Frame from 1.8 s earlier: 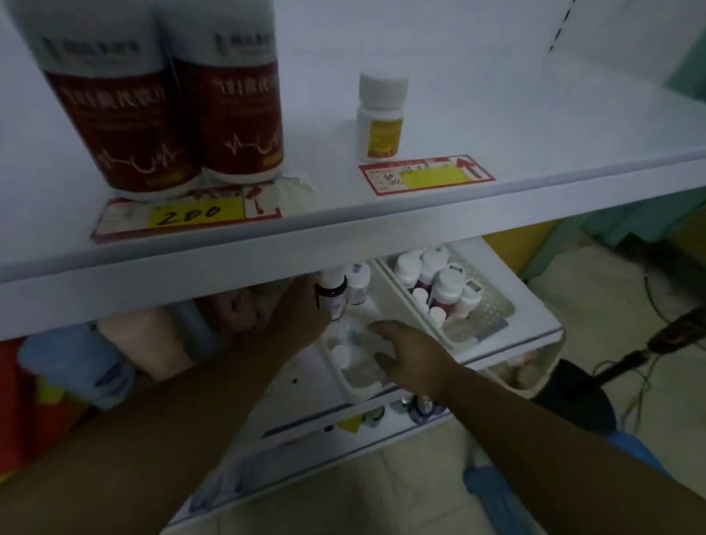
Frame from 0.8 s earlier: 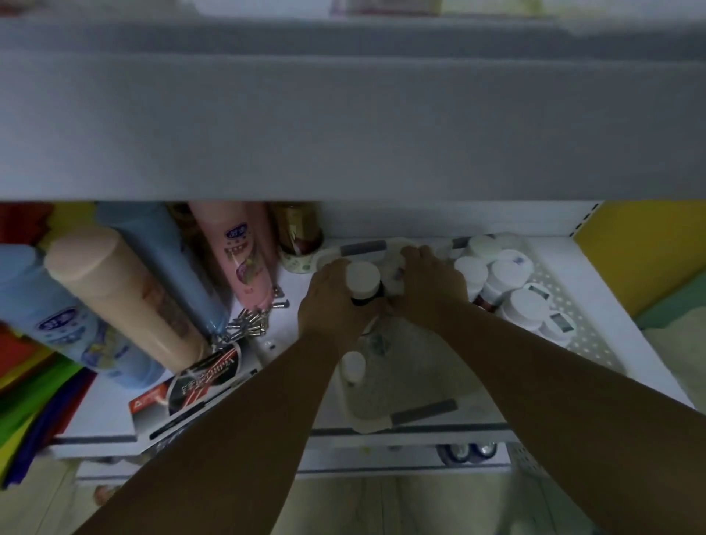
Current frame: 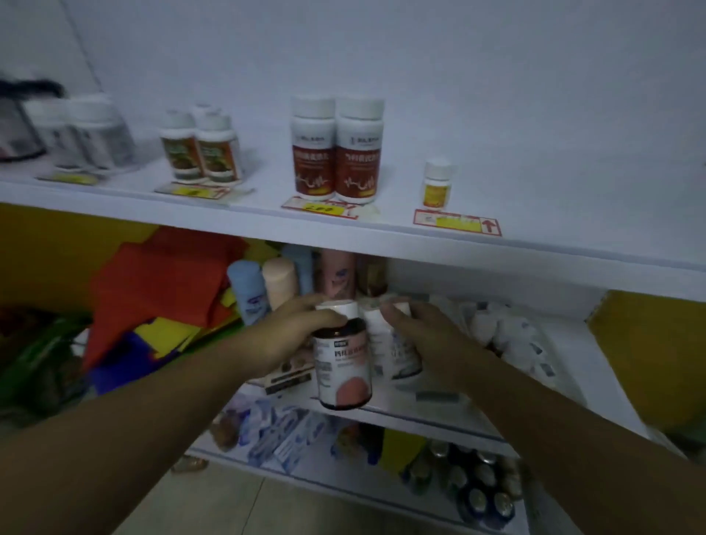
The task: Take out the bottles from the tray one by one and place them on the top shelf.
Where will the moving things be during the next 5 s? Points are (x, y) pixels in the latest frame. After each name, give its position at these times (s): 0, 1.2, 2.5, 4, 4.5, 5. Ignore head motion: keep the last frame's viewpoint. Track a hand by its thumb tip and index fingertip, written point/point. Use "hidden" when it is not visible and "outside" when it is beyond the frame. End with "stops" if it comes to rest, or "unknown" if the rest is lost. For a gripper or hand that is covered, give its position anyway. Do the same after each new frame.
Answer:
dark bottle with pink and white label: (342, 359) outside (37, 78) hidden hidden hidden
white jar with pale label: (395, 342) (79, 49) (112, 126) hidden hidden hidden
left hand: (343, 319)/(356, 313) outside (38, 67)/(50, 61) (408, 348)/(441, 318) (411, 346)/(417, 339) (420, 355)/(418, 347)
right hand: (377, 303)/(374, 310) outside (80, 61)/(96, 58) (450, 391)/(488, 376) (498, 387)/(504, 371) (493, 379)/(496, 376)

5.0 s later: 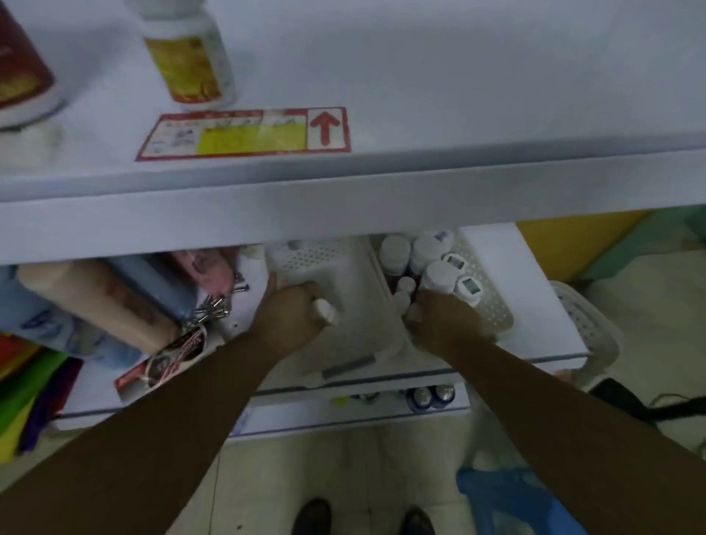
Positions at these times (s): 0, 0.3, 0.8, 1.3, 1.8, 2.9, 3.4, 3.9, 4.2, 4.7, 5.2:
small white bottle with yellow label: (324, 312) (341, 302) (399, 301) hidden hidden outside stops
small white bottle with yellow label: (414, 315) (424, 312) (632, 300) hidden (266, 34) (251, 45) stops
small white bottle with yellow label: hidden hidden hidden hidden hidden hidden hidden hidden (429, 299) (437, 285) (445, 270)
left hand: (326, 312)/(322, 301) (346, 295)/(344, 271) (329, 244)/(387, 175) unknown
right hand: (415, 314)/(419, 305) (431, 303)/(440, 292) (694, 263)/(672, 190) unknown

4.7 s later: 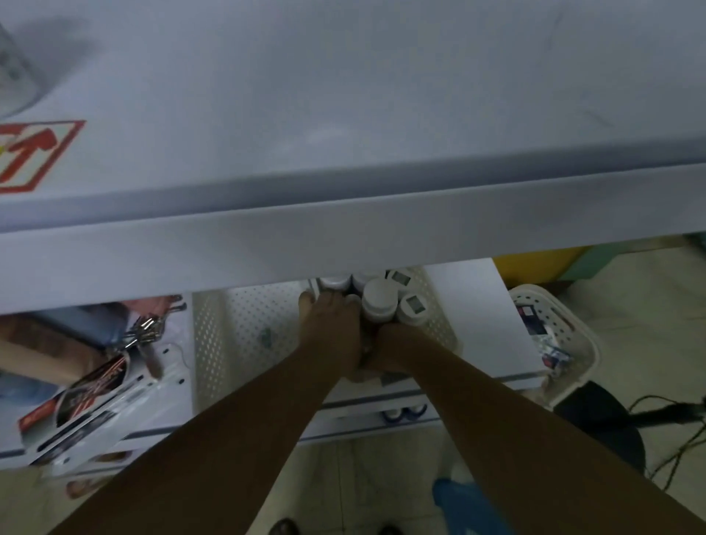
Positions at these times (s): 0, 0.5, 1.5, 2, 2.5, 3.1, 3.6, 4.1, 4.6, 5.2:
small white bottle with yellow label: (346, 313) (347, 300) hidden hidden hidden outside outside outside stops
small white bottle with yellow label: hidden (368, 322) (368, 416) hidden outside outside outside outside stops
left hand: (366, 331)/(356, 304) (359, 300)/(373, 284) unknown
right hand: (356, 361)/(364, 342) (365, 322)/(364, 328) unknown

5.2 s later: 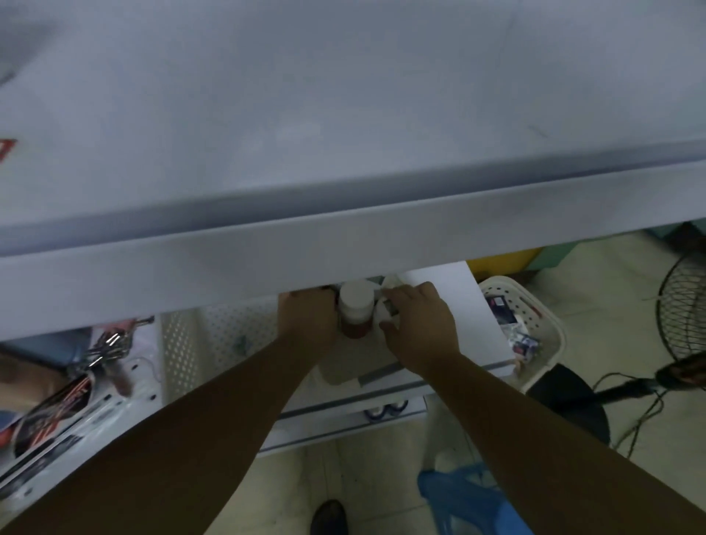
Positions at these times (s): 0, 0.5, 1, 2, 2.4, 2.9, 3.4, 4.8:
small white bottle with yellow label: hidden (339, 354) hidden hidden hidden outside outside outside
white bottle with orange and green label: (387, 308) (393, 356) hidden hidden hidden hidden hidden hidden
left hand: (326, 302)/(328, 301) (319, 336)/(343, 318) unknown
right hand: (381, 314)/(384, 287) (387, 329)/(402, 298) unknown

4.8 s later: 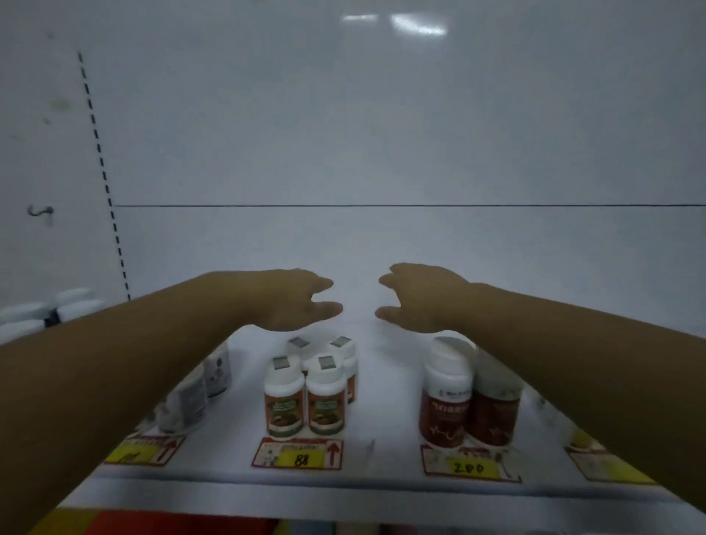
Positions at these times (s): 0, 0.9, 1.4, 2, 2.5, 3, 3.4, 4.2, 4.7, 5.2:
white bottle with red label: outside outside outside outside outside hidden outside (609, 476) (452, 285) (433, 337)
white bottle with orange and green label: hidden outside outside outside outside outside outside (635, 441) (594, 310) (544, 284)
left hand: (341, 303)/(332, 279) outside outside outside outside outside outside (616, 361)/(537, 367) (462, 220)/(430, 240) (462, 320)/(421, 331)
right hand: (370, 308)/(377, 274) outside outside outside outside outside outside (643, 386)/(591, 358) (638, 270)/(576, 256) (580, 246)/(542, 244)

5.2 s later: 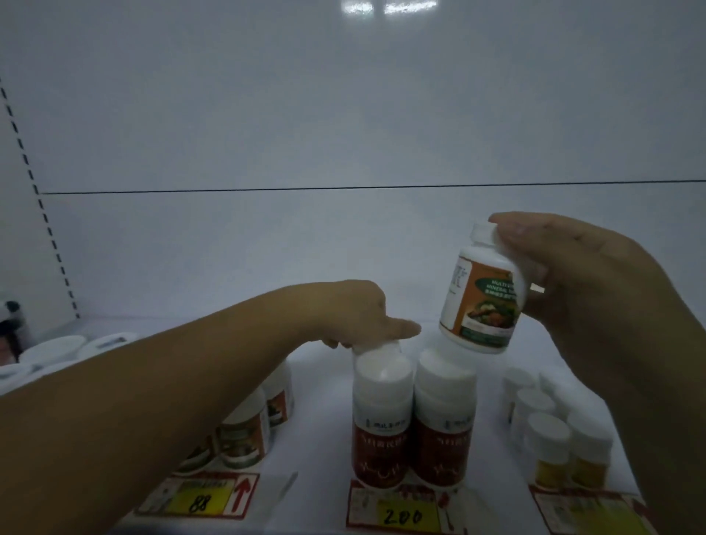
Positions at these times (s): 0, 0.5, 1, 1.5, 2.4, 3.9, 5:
white bottle with red label: (375, 346) (378, 362) stops
white bottle with orange and green label: (485, 289) (244, 258) (241, 331) (241, 339) stops
left hand: (413, 324)/(370, 336) (166, 295)/(187, 281) (203, 336)/(245, 346) (201, 333)/(209, 320) outside outside unknown
right hand: (528, 238)/(487, 233) (216, 222)/(236, 223) (232, 335)/(247, 328) (244, 313)/(270, 282) outside outside unknown

